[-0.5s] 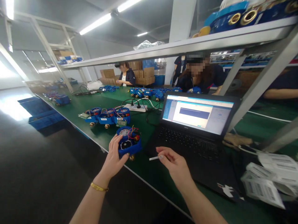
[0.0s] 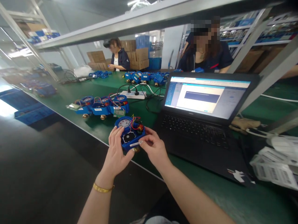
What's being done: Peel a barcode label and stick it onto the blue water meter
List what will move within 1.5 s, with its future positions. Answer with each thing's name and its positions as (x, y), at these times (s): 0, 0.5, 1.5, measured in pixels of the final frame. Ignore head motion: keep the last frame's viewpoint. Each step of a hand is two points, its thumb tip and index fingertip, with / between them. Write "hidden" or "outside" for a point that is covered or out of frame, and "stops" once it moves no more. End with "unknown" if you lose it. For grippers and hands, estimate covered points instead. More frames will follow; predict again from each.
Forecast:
white barcode label: (135, 144) (135, 143) (138, 138)
left hand: (132, 146)/(125, 129) (132, 144)/(125, 128) (133, 140)/(125, 127)
right hand: (141, 141)/(140, 142) (141, 139)/(140, 140) (144, 136)/(142, 138)

